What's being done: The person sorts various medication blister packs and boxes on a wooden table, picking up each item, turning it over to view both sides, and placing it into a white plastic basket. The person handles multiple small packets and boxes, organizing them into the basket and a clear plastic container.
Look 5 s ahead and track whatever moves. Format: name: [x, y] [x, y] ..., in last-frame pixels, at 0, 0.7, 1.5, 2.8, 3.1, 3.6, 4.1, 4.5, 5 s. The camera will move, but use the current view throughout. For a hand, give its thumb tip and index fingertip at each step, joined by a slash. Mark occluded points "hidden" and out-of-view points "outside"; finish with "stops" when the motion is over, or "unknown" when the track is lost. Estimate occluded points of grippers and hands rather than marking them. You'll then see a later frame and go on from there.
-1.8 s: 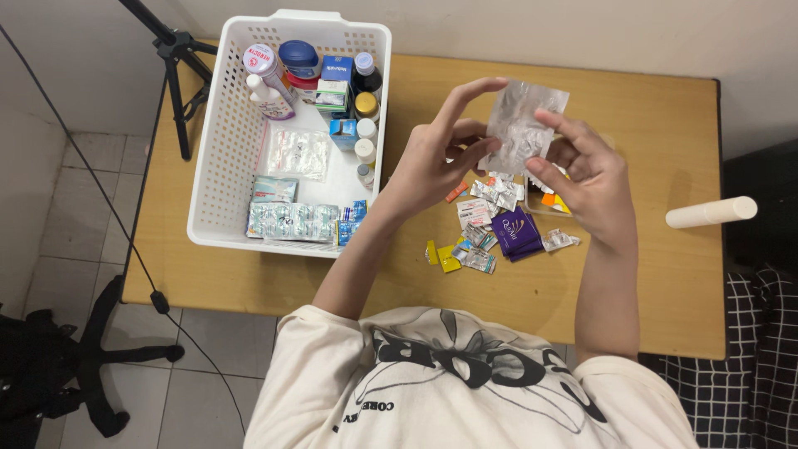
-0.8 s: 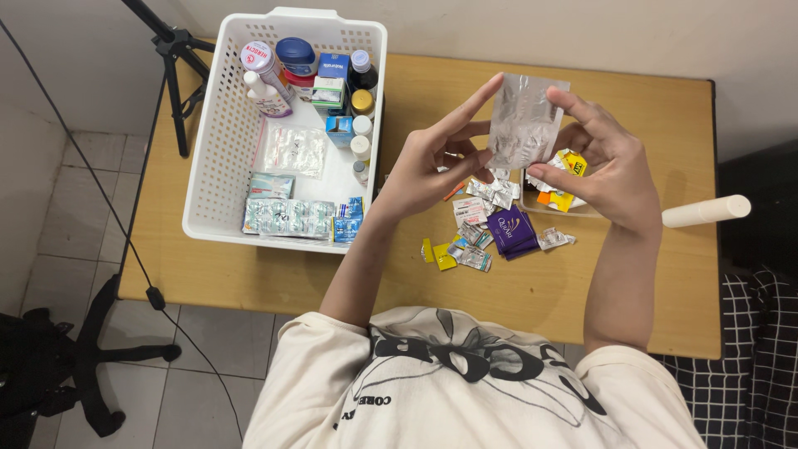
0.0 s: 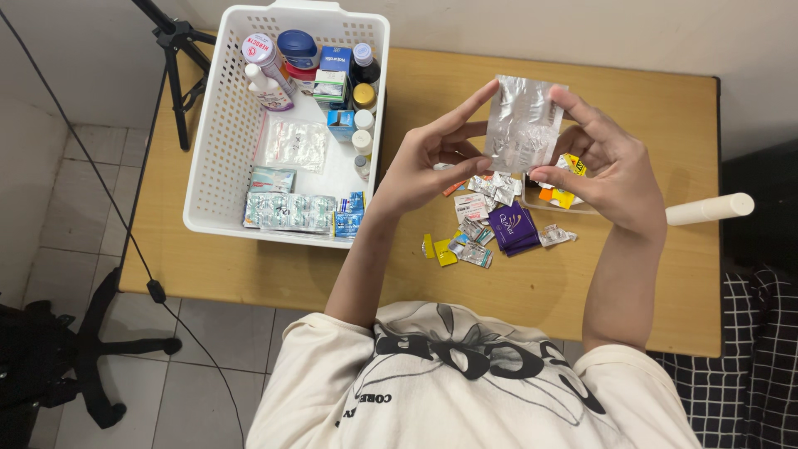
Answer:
silver foil pill strip with green and red stripe: [524, 123] [523, 117] [496, 129] [263, 214] [262, 199] stops
white, red and yellow Konidin medicine packet: [471, 208] [471, 208] [471, 208] [471, 208] [471, 208] [471, 208] [485, 194] [504, 171] [526, 161]
left hand: [489, 168]/[489, 84] [486, 158]/[480, 71] [473, 130]/[466, 90] [227, 121]/[238, 112] [247, 119]/[257, 108] [344, 122]/[350, 108] [410, 134]/[416, 119] [491, 188]/[491, 138] [495, 199]/[493, 179]
right hand: [537, 178]/[555, 94] [536, 168]/[567, 89] [523, 143]/[505, 136] [301, 203]/[294, 198] [297, 192]/[286, 179] [504, 184]/[498, 171] [491, 213]/[497, 200] [518, 177]/[525, 169] [548, 157]/[552, 148]

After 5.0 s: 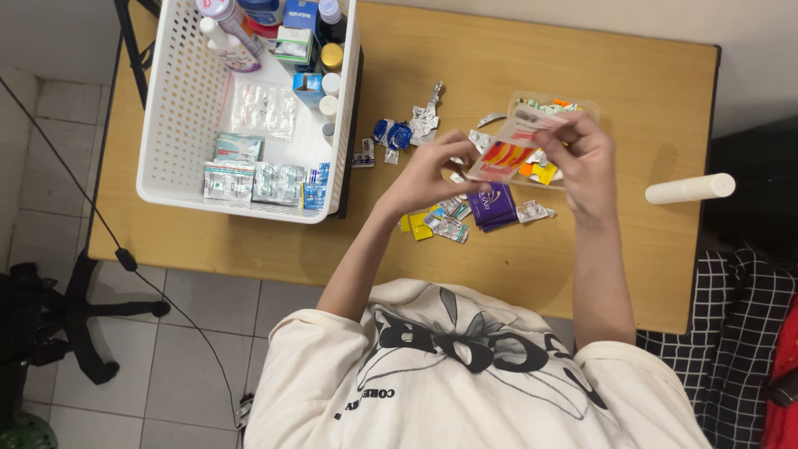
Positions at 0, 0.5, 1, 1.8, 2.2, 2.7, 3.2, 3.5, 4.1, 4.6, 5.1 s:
white, red and yellow Konidin medicine packet: [515, 145] [512, 158] [532, 155] [534, 93] [533, 93] [503, 67] [504, 65] [474, 75] [518, 114] [530, 110] [530, 109]
left hand: [482, 184]/[481, 162] [446, 130]/[440, 134] [447, 145]/[443, 162] [488, 166]/[495, 164] [498, 170]/[502, 167] [460, 123]/[425, 79] [455, 121]/[438, 82] [441, 67]/[441, 11] [501, 140]/[485, 46] [483, 162]/[503, 84] [486, 165]/[502, 87]
right hand: [539, 139]/[544, 129] [558, 164]/[569, 165] [583, 137]/[599, 145] [537, 34]/[549, 25] [525, 36]/[541, 24] [574, 32]/[573, 26] [575, 34]/[586, 3] [538, 125]/[541, 59] [526, 106]/[567, 44] [547, 94]/[553, 52] [551, 91]/[554, 48]

